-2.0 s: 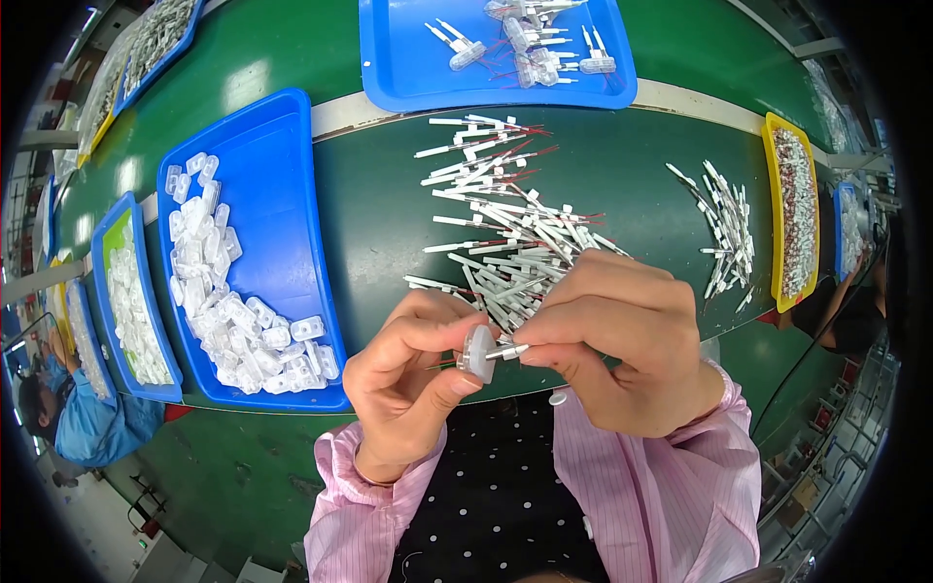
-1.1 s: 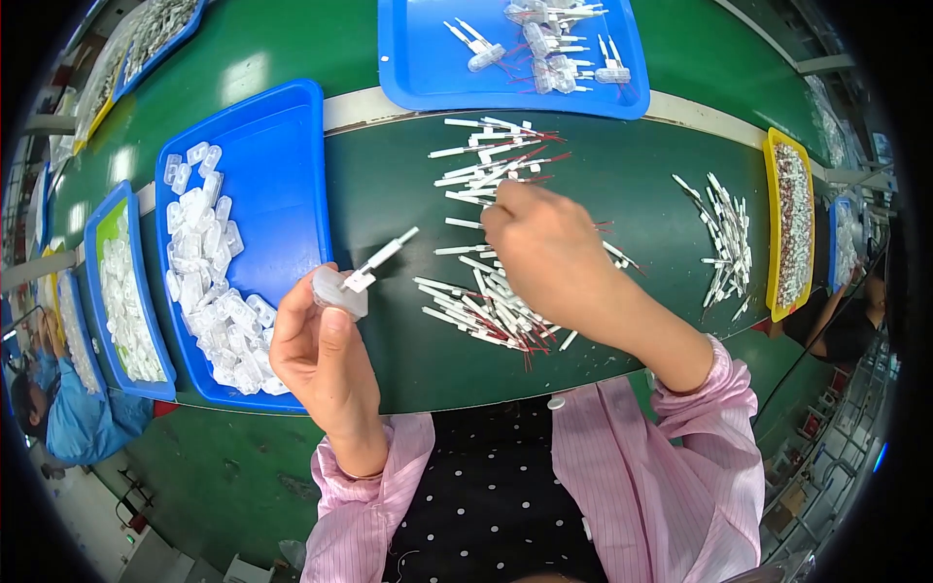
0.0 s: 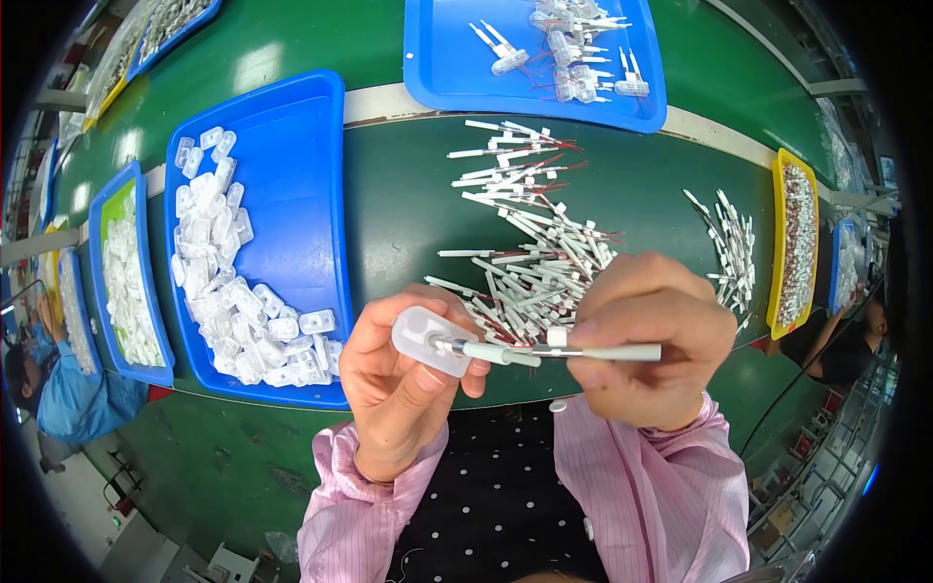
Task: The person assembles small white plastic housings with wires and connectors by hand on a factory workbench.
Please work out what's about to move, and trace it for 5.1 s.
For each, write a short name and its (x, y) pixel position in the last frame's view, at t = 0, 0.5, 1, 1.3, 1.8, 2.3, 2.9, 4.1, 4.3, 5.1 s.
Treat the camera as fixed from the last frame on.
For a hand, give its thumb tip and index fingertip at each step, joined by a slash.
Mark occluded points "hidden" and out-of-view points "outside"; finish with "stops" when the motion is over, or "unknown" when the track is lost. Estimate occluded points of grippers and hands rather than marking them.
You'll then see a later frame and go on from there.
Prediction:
translucent white plastic housing: (433, 340) (439, 343) (440, 343) (438, 340) (441, 352) (443, 346) (508, 134) hidden hidden hidden
white sleeved wire with connector: (490, 353) (509, 351) (508, 354) (508, 348) (507, 371) (526, 355) (570, 119) hidden hidden hidden
white sleeved red wire with connector: (590, 351) (575, 394) (576, 396) (554, 405) (557, 371) (542, 344) (568, 112) hidden hidden hidden
translucent white plastic housing: hidden hidden hidden hidden hidden hidden hidden (323, 288) (460, 324) (522, 372)
white sleeved wire with connector: hidden hidden hidden hidden hidden hidden hidden (694, 199) (696, 190) (644, 371)
left hand: (437, 368)/(427, 294) (452, 376)/(430, 303) (453, 376)/(428, 303) (454, 373)/(428, 299) (462, 384)/(443, 314) (457, 380)/(439, 319) (388, 286)/(346, 244) (329, 300)/(301, 246) (452, 346)/(445, 267) (508, 392)/(525, 307)
right hand: (568, 359)/(578, 324) (558, 374)/(572, 363) (552, 380)/(566, 363) (548, 395)/(564, 371) (530, 375)/(534, 347) (506, 357)/(494, 332) (551, 138)/(546, 127) (703, 205)/(703, 195) (704, 193)/(709, 185) (655, 377)/(675, 360)

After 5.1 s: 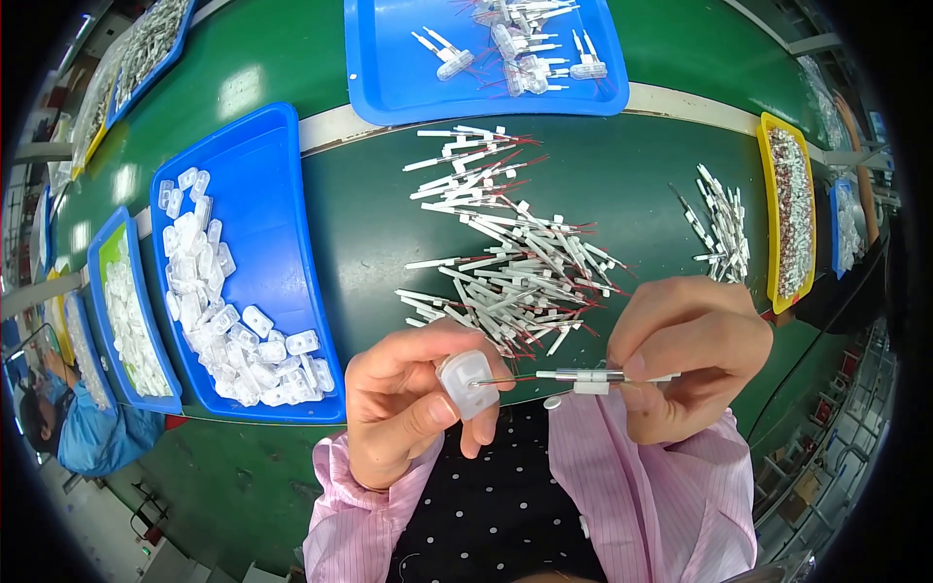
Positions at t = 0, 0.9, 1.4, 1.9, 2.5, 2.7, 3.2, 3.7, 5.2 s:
translucent white plastic housing: (468, 383) (466, 382) (463, 385) (452, 377) (446, 374) (436, 374) (433, 383) (437, 382) (338, 298)
white sleeved wire with connector: (598, 377) (572, 394) (571, 395) (553, 401) (558, 380) (545, 381) (529, 398) (489, 396) (384, 272)
left hand: (455, 403)/(468, 318) (455, 411)/(470, 340) (456, 414)/(465, 349) (445, 409)/(446, 338) (450, 403)/(440, 341) (437, 401)/(424, 337) (428, 417)/(417, 347) (425, 415)/(411, 340) (344, 315)/(324, 280)
right hand: (613, 381)/(630, 364) (604, 397)/(613, 398) (607, 398)/(609, 400) (598, 395)/(593, 407) (581, 367)/(580, 375) (574, 373)/(574, 377) (579, 407)/(586, 416) (524, 414)/(527, 400) (534, 231)/(525, 221)

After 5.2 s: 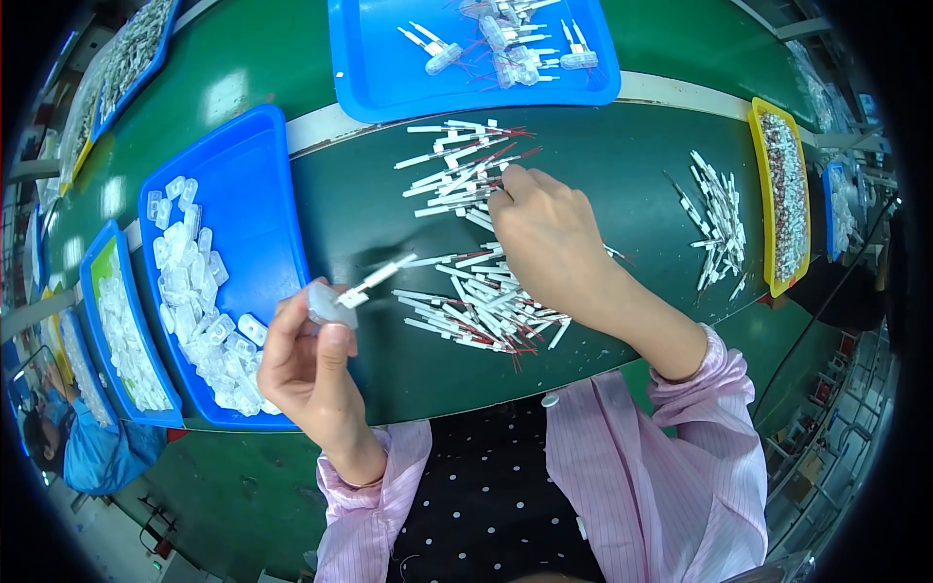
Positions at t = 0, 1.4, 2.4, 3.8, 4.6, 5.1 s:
translucent white plastic housing: (331, 306) (436, 354) (434, 329) hidden hidden hidden
white sleeved wire with connector: (376, 277) (505, 371) (506, 324) hidden hidden hidden
white sleeved red wire with connector: hidden (548, 371) (512, 342) hidden hidden hidden
translucent white plastic housing: (252, 329) (252, 329) (252, 329) (408, 327) (458, 377) (450, 377)
white sleeved wire with connector: hidden hidden hidden (700, 182) (533, 367) (522, 366)
left hand: (338, 324)/(316, 289) (444, 392)/(427, 322) (443, 356)/(412, 284) (378, 337)/(392, 272) (432, 390)/(449, 321) (418, 397)/(448, 328)
right hand: (526, 225)/(516, 216) (531, 376)/(531, 358) (485, 337)/(480, 325) (690, 176)/(695, 175) (554, 380)/(558, 358) (556, 377)/(559, 360)

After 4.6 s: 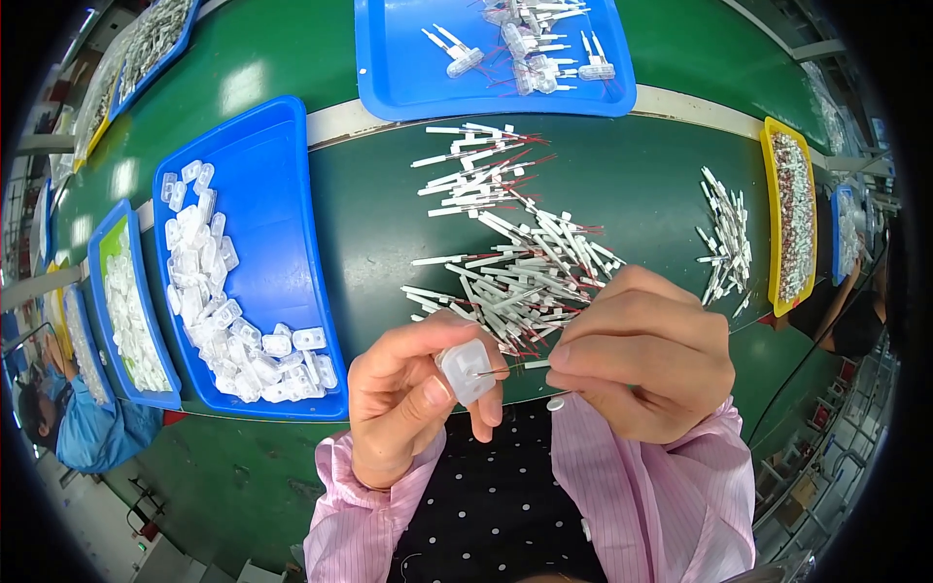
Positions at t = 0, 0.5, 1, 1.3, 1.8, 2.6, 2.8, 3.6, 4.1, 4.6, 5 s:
translucent white plastic housing: (468, 370) (459, 367) (473, 376) (464, 363) (474, 369) (440, 344) (385, 326) (329, 327) (371, 347) stops
white sleeved wire with connector: (542, 364) (531, 363) (515, 381) (519, 357) (501, 367) (471, 346) (422, 327) (415, 336) (456, 375) (466, 365) (468, 366)
white sleeved red wire with connector: hidden hidden hidden hidden hidden hidden hidden (544, 331) (539, 337) (532, 371) (523, 398)
left hand: (441, 381)/(464, 313) (427, 386)/(462, 321) (461, 403)/(481, 338) (469, 386)/(467, 321) (493, 398)/(475, 352) (469, 374)/(446, 333) (397, 343)/(375, 316) (352, 352)/(379, 294) (394, 380)/(401, 315) (406, 381)/(395, 316) (410, 383)/(396, 318)
right hand: (562, 379)/(568, 356) (564, 377)/(569, 358) (560, 404)/(550, 385) (551, 362)/(538, 338) (527, 361)/(521, 360) (504, 359)/(497, 348) (480, 300)/(472, 283) (539, 342)/(540, 305) (537, 353)/(543, 306) (502, 386)/(535, 353) (488, 395)/(517, 372)

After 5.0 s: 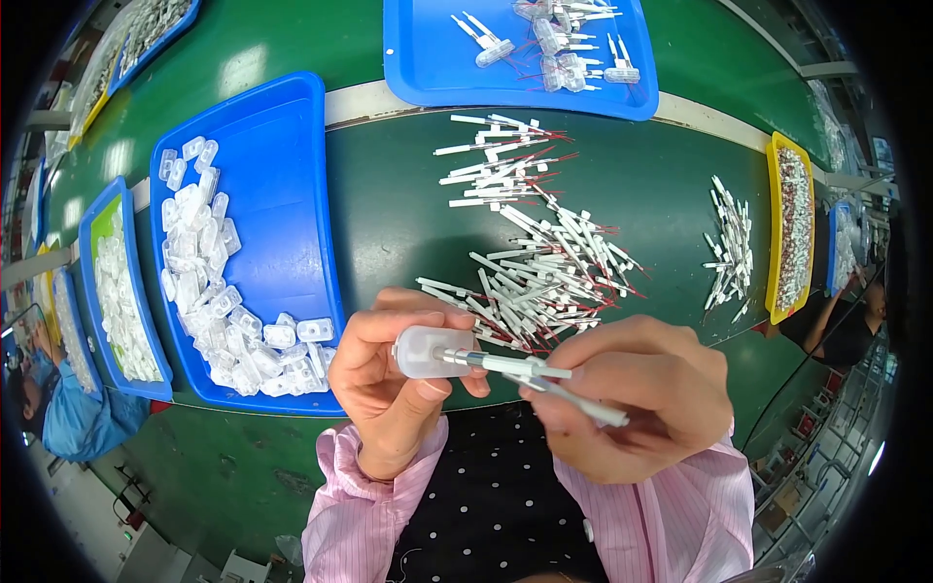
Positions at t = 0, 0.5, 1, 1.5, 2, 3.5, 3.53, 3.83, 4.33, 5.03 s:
translucent white plastic housing: (434, 351) (452, 342) (467, 342) (548, 21) hidden hidden hidden hidden hidden hidden
white sleeved wire with connector: (509, 364) (531, 359) (552, 345) (592, 16) hidden hidden hidden hidden hidden hidden
white sleeved red wire with connector: (571, 398) (557, 341) (561, 338) (592, 8) hidden hidden hidden hidden hidden hidden
translucent white plastic housing: hidden hidden hidden hidden hidden (493, 347) (495, 349) (496, 362) (490, 370) (488, 371)
white sleeved wire with connector: hidden hidden hidden hidden hidden (628, 360) (625, 361) (616, 367) (620, 372) (602, 387)
left hand: (448, 382)/(432, 312) (474, 375)/(457, 302) (484, 375)/(467, 319) (286, 293)/(260, 265) (227, 300)/(221, 298) (473, 365)/(481, 278) (477, 368)/(487, 283) (487, 381)/(484, 302) (479, 392)/(489, 330) (482, 400)/(487, 339)
right hand: (532, 394)/(569, 371) (538, 345)/(530, 328) (515, 349)/(513, 332) (584, 20)/(583, 33) (756, 136)/(745, 135) (622, 370)/(639, 335) (621, 371)/(639, 336) (617, 380)/(635, 347) (621, 388)/(644, 358) (612, 401)/(632, 370)

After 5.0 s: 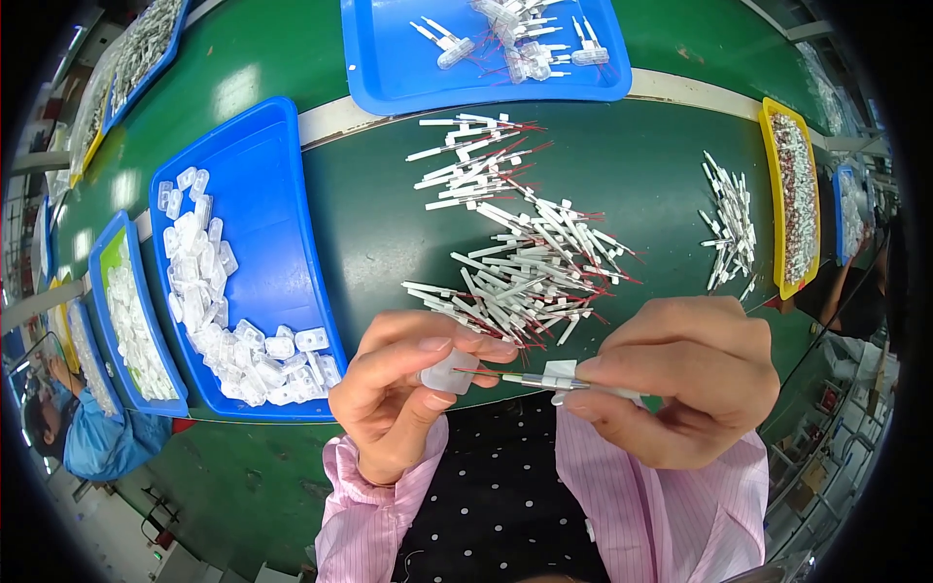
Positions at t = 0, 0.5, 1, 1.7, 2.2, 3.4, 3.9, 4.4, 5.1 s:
translucent white plastic housing: (449, 370) (442, 367) (441, 367) (443, 368) (435, 377) (422, 364) (444, 369) stops
white sleeved wire with connector: (566, 382) (546, 388) (545, 383) (539, 383) (523, 375) (508, 386) (528, 362) (475, 369) (490, 376)
left hand: (447, 399)/(443, 338) (451, 391)/(431, 319) (443, 388)/(430, 328) (442, 393)/(430, 326) (429, 400)/(416, 334) (422, 394)/(406, 326) (451, 391)/(435, 326) (444, 401)/(433, 325) (449, 399)/(438, 319)
right hand: (582, 395)/(594, 362) (554, 410)/(574, 377) (558, 406)/(587, 375) (543, 405)/(572, 364) (528, 395)/(559, 364) (505, 405)/(542, 371) (530, 386)/(543, 338) (511, 380)/(491, 348) (488, 387)/(481, 372)

